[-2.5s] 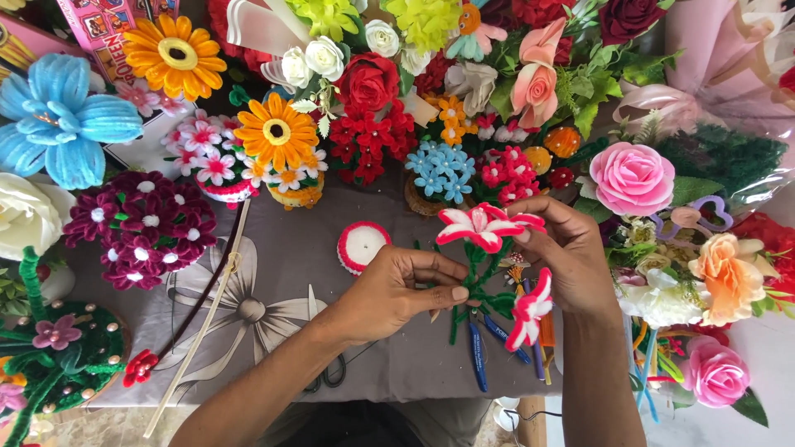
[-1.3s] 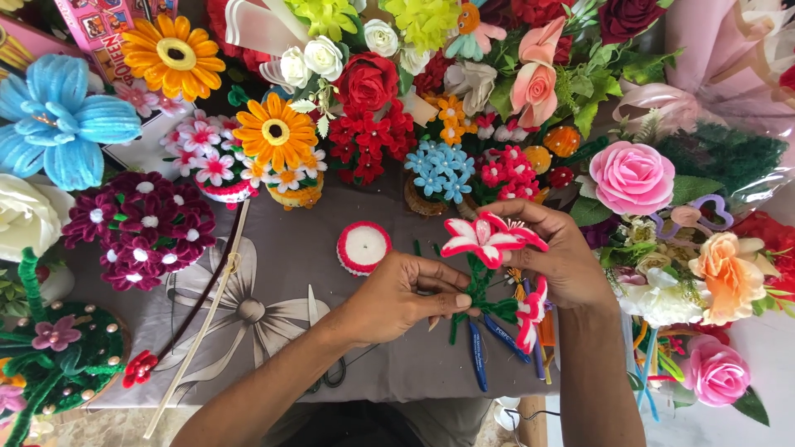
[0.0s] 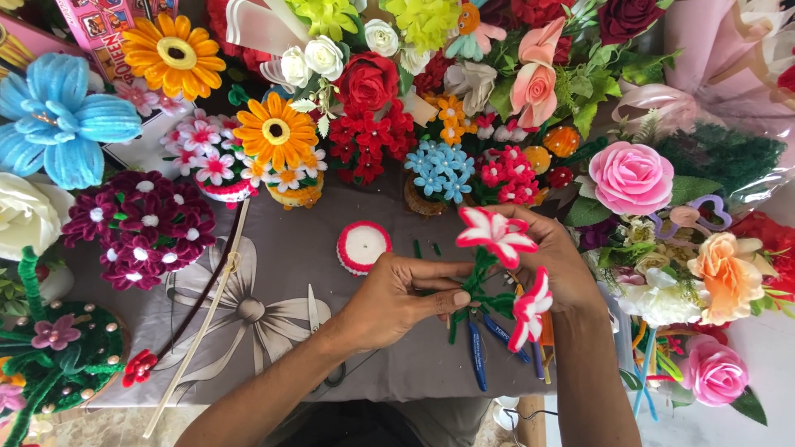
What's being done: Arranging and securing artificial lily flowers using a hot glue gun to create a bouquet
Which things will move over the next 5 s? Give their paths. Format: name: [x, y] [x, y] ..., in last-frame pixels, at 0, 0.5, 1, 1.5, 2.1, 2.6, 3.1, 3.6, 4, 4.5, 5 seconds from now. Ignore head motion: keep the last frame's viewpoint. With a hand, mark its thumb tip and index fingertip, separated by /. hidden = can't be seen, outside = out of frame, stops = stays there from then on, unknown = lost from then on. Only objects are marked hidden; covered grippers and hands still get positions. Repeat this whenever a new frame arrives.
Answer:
bunch of pink-and-white pipe-cleaner lilies: [499, 267] [493, 259] [497, 256] [493, 250] [500, 256] [501, 259] [504, 261] [505, 262] [503, 261] [498, 256] [494, 251]
left hand: [468, 301]/[478, 270] [459, 290]/[465, 260] [462, 288]/[466, 260] [458, 281]/[460, 255] [467, 290]/[470, 267] [469, 292]/[472, 269] [471, 296]/[476, 271] [476, 299]/[484, 278] [472, 297]/[479, 279] [466, 290]/[474, 270] [463, 285]/[468, 265]
right hand: [496, 243]/[484, 217] [497, 250]/[493, 221] [505, 250]/[505, 215] [511, 246]/[511, 213] [499, 262]/[516, 228] [494, 260]/[510, 225] [500, 259]/[511, 226] [499, 263]/[512, 227] [501, 269]/[508, 221] [506, 258]/[514, 225] [509, 255]/[511, 208]

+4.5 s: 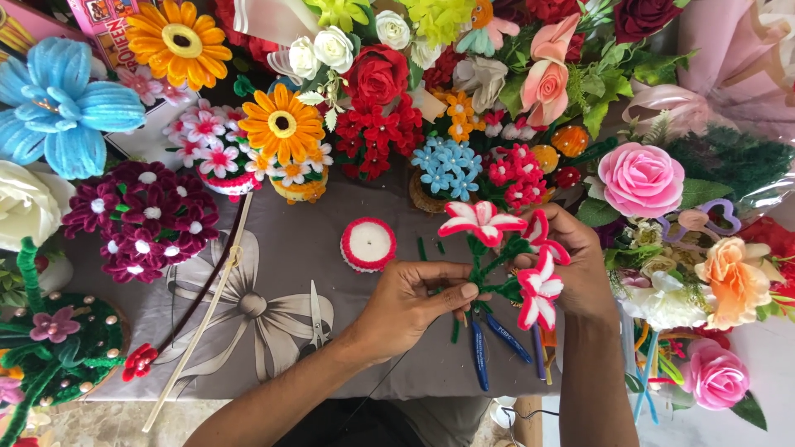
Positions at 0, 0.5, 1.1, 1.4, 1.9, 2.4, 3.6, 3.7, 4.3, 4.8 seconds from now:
bunch of pink-and-white pipe-cleaner lilies: [506, 257] [501, 252] [499, 251] [500, 250] [499, 253] [506, 259] [506, 263] [503, 261] [484, 257] [481, 249]
left hand: [473, 291]/[480, 271] [469, 285]/[474, 266] [466, 286]/[470, 262] [469, 288]/[474, 264] [473, 293]/[475, 268] [475, 297]/[481, 273] [482, 294]/[493, 293] [478, 290]/[488, 289] [467, 286]/[475, 286] [464, 282]/[473, 267]
right hand: [513, 259]/[521, 226] [516, 256]/[520, 208] [516, 267]/[531, 204] [517, 250]/[532, 198] [504, 243]/[517, 206] [514, 233]/[518, 206] [514, 254]/[516, 200] [513, 253]/[515, 194] [500, 250]/[493, 193] [491, 244]/[485, 180]

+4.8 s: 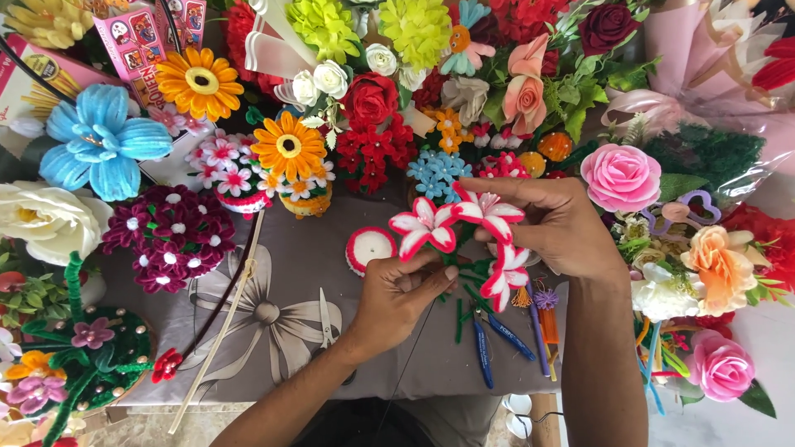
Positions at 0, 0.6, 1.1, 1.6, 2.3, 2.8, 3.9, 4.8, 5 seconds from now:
bunch of pink-and-white pipe-cleaner lilies: [467, 243] [475, 245] [474, 246] [471, 247] [468, 247] [468, 242] [468, 242] [472, 232] [475, 230]
left hand: [455, 275]/[462, 261] [461, 272]/[467, 258] [478, 287]/[473, 250] [466, 279]/[459, 292] [463, 287]/[451, 263] [459, 282]/[452, 260] [457, 276]/[457, 259] [462, 276]/[459, 251] [466, 275]/[462, 249]
right hand: [474, 236]/[466, 180] [488, 236]/[477, 184] [486, 234]/[473, 183] [484, 232]/[467, 193] [480, 233]/[461, 194] [500, 229]/[468, 188] [539, 206]/[477, 169] [567, 203]/[481, 174] [568, 194]/[494, 192]

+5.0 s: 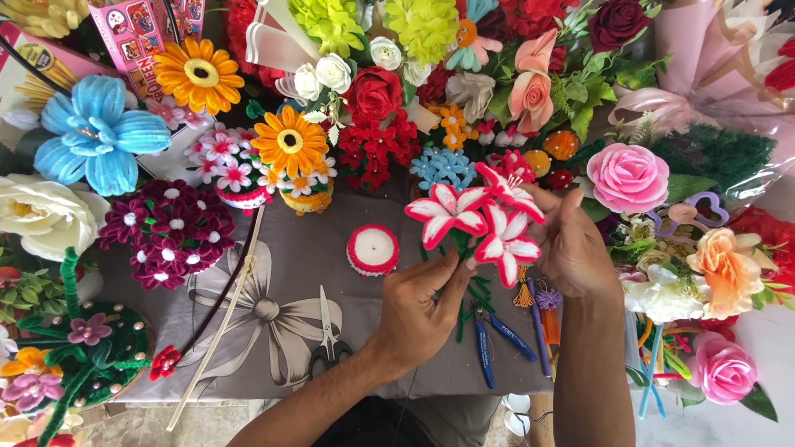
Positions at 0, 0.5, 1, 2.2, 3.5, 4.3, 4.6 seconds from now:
bunch of pink-and-white pipe-cleaner lilies: [479, 227] [492, 225] [496, 220] [491, 248] [505, 264] stops
left hand: [470, 273]/[466, 247] [478, 269]/[480, 257] [477, 257]/[483, 245] [474, 282]/[486, 264] [485, 278]/[490, 274] [490, 279]/[497, 281] [490, 279]/[497, 281]
right hand: [576, 192]/[499, 189] [540, 218]/[504, 228] [537, 211]/[502, 236] [541, 225]/[514, 201] [555, 261]/[521, 240] [543, 262]/[522, 238] [542, 262]/[521, 242]

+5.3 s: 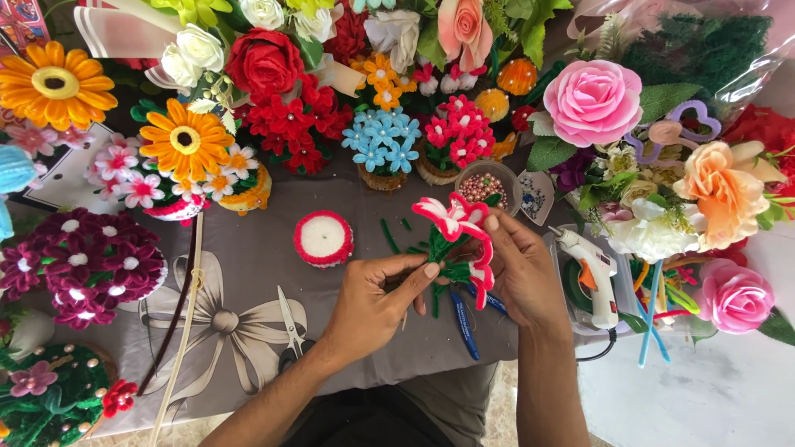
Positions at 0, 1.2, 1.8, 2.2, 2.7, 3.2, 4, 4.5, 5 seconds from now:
bunch of pink-and-white pipe-cleaner lilies: [455, 242] [456, 262] [446, 255] [440, 250] [443, 246] [429, 234] [432, 234] [424, 235] [435, 238]
white hot glue gun with orange trigger: [595, 269] [595, 269] [593, 266] [613, 272] [629, 337] [578, 304] [533, 317] [616, 284] [590, 267]
left hand: [433, 270]/[445, 264] [430, 290]/[445, 301] [420, 283]/[435, 292] [415, 279]/[431, 290] [418, 276]/[433, 282] [405, 265]/[424, 272] [409, 265]/[426, 262] [403, 262]/[419, 273] [412, 267]/[428, 270]
right hand: [492, 223]/[474, 208] [552, 268]/[572, 248] [585, 288]/[602, 320] [607, 304]/[616, 312] [661, 373]/[612, 325] [539, 313]/[508, 324] [507, 324]/[520, 283] [600, 285]/[564, 324] [579, 272]/[608, 322]

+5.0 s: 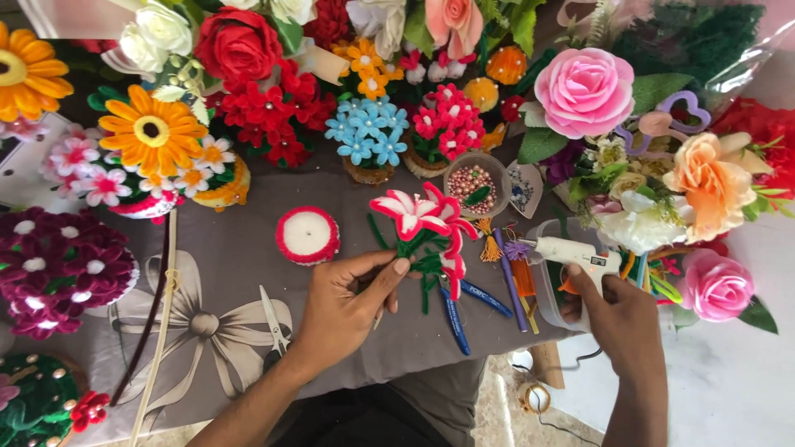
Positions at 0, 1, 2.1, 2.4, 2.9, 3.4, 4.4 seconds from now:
bunch of pink-and-white pipe-cleaner lilies: [425, 235] [434, 255] [431, 250] [427, 248] [429, 251] [430, 248] [355, 243]
white hot glue gun with orange trigger: [579, 261] [570, 283] stops
left hand: [401, 266]/[418, 268] [409, 284]/[423, 286] [413, 267]/[414, 289] [412, 263]/[412, 287] [414, 265]/[421, 276] [424, 268]/[426, 270] [364, 283]/[375, 270]
right hand: [568, 266]/[597, 316] [462, 262]/[450, 197] [442, 253]/[439, 216] [440, 255]/[440, 214] [446, 268]/[444, 218] [441, 258]/[438, 209] [488, 230]/[468, 175]

